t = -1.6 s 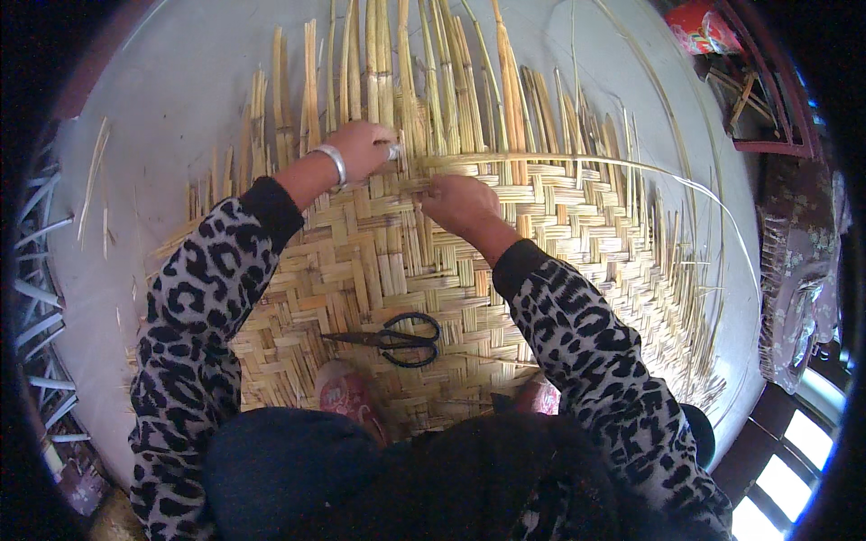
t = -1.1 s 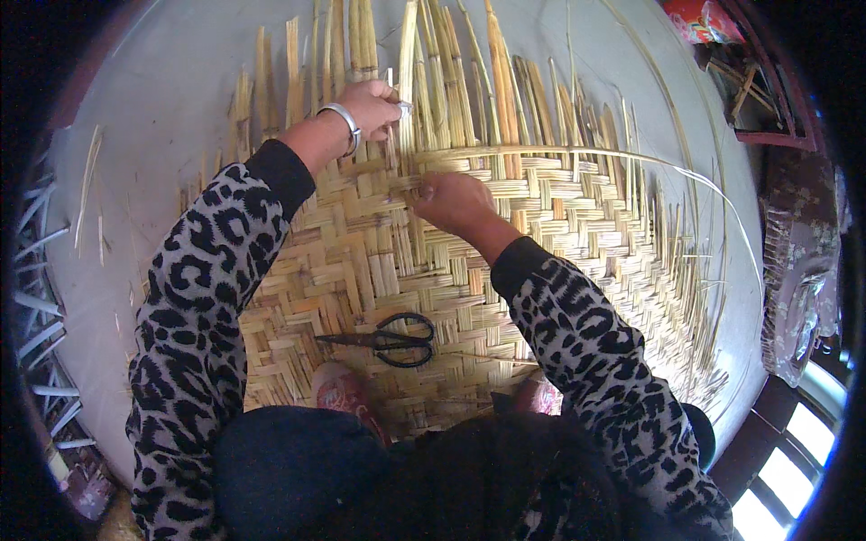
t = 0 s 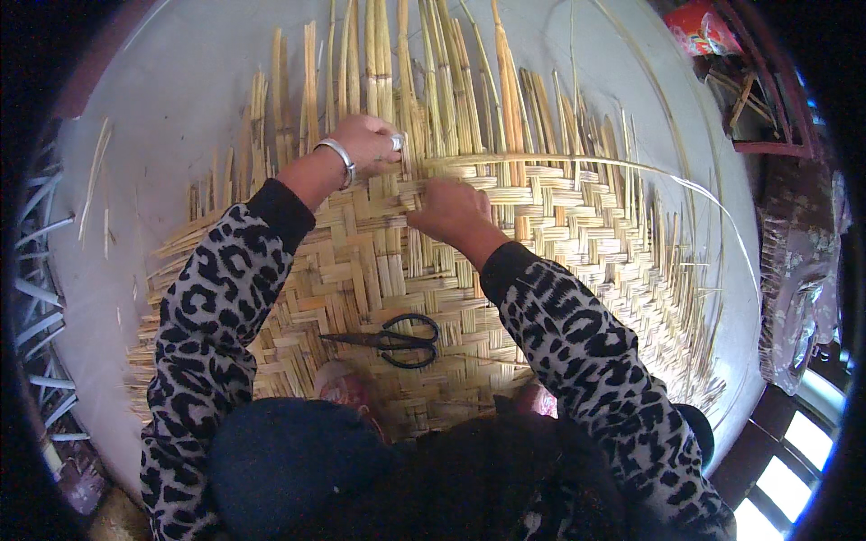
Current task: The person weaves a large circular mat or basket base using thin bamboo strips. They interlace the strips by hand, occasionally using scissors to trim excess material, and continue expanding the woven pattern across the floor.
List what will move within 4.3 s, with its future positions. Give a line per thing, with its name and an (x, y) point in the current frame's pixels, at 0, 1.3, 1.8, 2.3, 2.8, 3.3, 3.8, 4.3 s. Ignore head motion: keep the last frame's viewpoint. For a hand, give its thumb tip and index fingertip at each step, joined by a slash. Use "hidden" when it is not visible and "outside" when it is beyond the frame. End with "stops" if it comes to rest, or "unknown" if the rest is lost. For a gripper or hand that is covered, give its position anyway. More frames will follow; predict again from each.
black-handled scissors: (390, 341) (390, 341) (390, 341) (390, 341) (391, 335) (386, 307) (483, 277) (620, 247)
flat bamboo weaving strip: (521, 158) (541, 158) (566, 155) (566, 155) (566, 155) (566, 155) (566, 155) (628, 161)
left hand: (397, 138)/(399, 136) (385, 106)/(374, 104) (370, 115)/(352, 90) (363, 246)/(366, 214) (369, 341)/(383, 313) (375, 325)/(366, 311) (460, 297)/(444, 292) (539, 149)/(531, 137)
right hand: (413, 216)/(431, 202) (390, 186)/(410, 180) (464, 212)/(479, 204) (536, 343)/(536, 334) (561, 346)/(560, 336) (589, 401)/(586, 398) (498, 302)/(486, 270) (615, 241)/(597, 256)

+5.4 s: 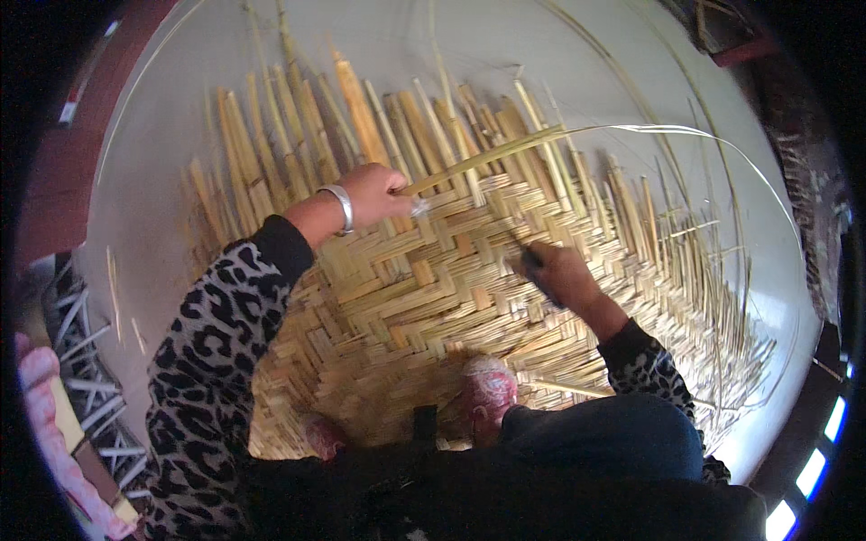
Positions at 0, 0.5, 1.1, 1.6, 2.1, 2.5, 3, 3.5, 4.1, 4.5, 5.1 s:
black-handled scissors: (532, 261) (467, 322) stops
flat bamboo weaving strip: (484, 157) (318, 147) (332, 173) (395, 112) (445, 184) (457, 148) (369, 130) (457, 160) (461, 188) (510, 172) (483, 151)
left hand: (413, 209)/(387, 203) (335, 213)/(325, 222) (331, 205)/(331, 215) (343, 226)/(342, 216) (354, 222)/(350, 196) (403, 202)/(395, 201) (393, 186)/(381, 193) (401, 196)/(396, 195) (395, 212)/(400, 206) (487, 180)/(483, 171) (474, 155)/(460, 148)
right hand: (510, 268)/(533, 266) (373, 191)/(374, 184) (327, 185)/(339, 177) (355, 156)/(355, 152) (441, 185)/(435, 179) (470, 161)/(460, 158) (430, 159)/(443, 144) (460, 141)/(457, 141) (483, 173)/(484, 165) (546, 150)/(527, 154) (490, 123)/(505, 118)

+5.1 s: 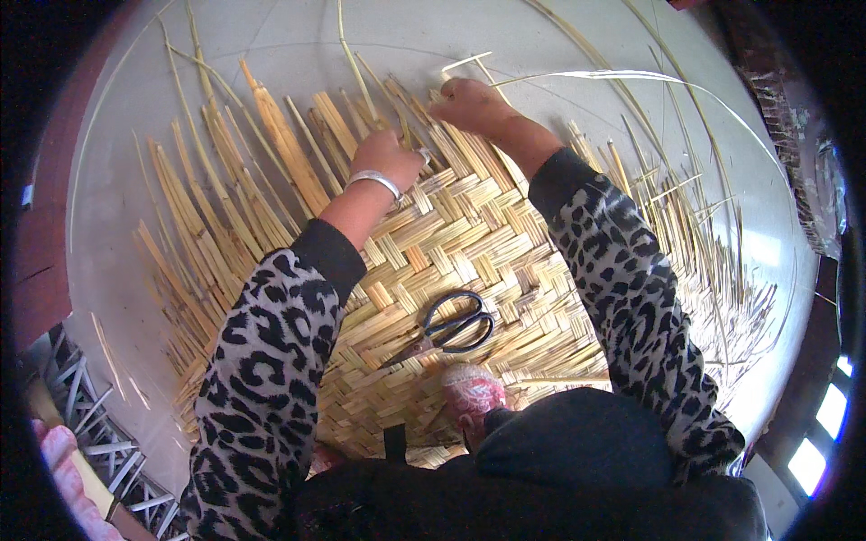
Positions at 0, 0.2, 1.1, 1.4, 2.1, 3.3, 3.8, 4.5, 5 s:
flat bamboo weaving strip: (424, 146) (420, 147) (424, 169) (425, 174) (426, 177) (425, 180) (417, 181) (367, 212) (367, 212)
left hand: (415, 153)/(400, 147) (413, 155)/(401, 150) (398, 167)/(390, 154) (409, 216)/(407, 185) (408, 228)/(413, 195) (416, 228)/(428, 197) (415, 221)/(418, 188) (383, 263)/(370, 226) (357, 268)/(354, 248)
right hand: (426, 114)/(445, 104) (421, 128)/(438, 112) (424, 146)/(427, 133) (431, 146)/(443, 132) (437, 160)/(451, 139) (444, 152)/(449, 130) (429, 166)/(450, 128) (434, 172)/(449, 123) (414, 266)/(400, 238)

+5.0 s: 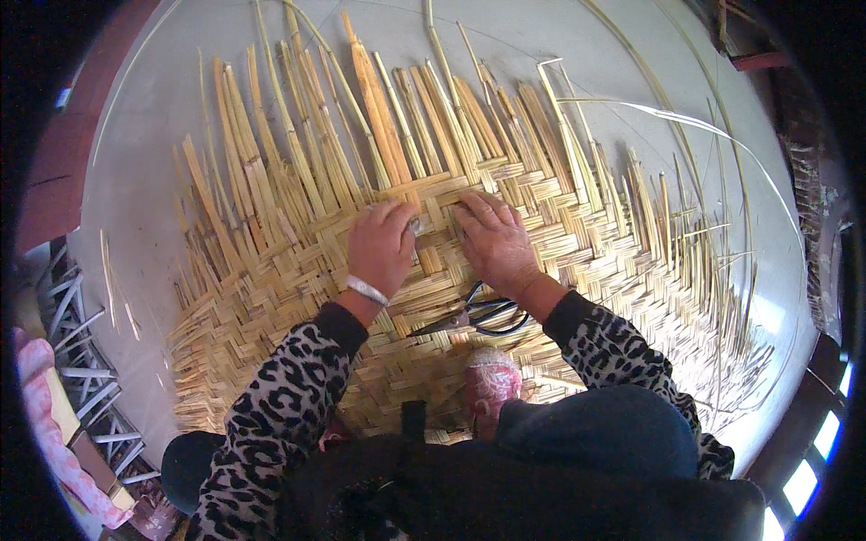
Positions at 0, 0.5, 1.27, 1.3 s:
left hand: (410, 231)/(412, 211) (355, 135)/(344, 131) (357, 156)/(345, 157) (352, 153)/(339, 151)
right hand: (466, 242)/(460, 212) (473, 264)/(459, 236) (499, 323)/(488, 300) (498, 324)/(488, 300)

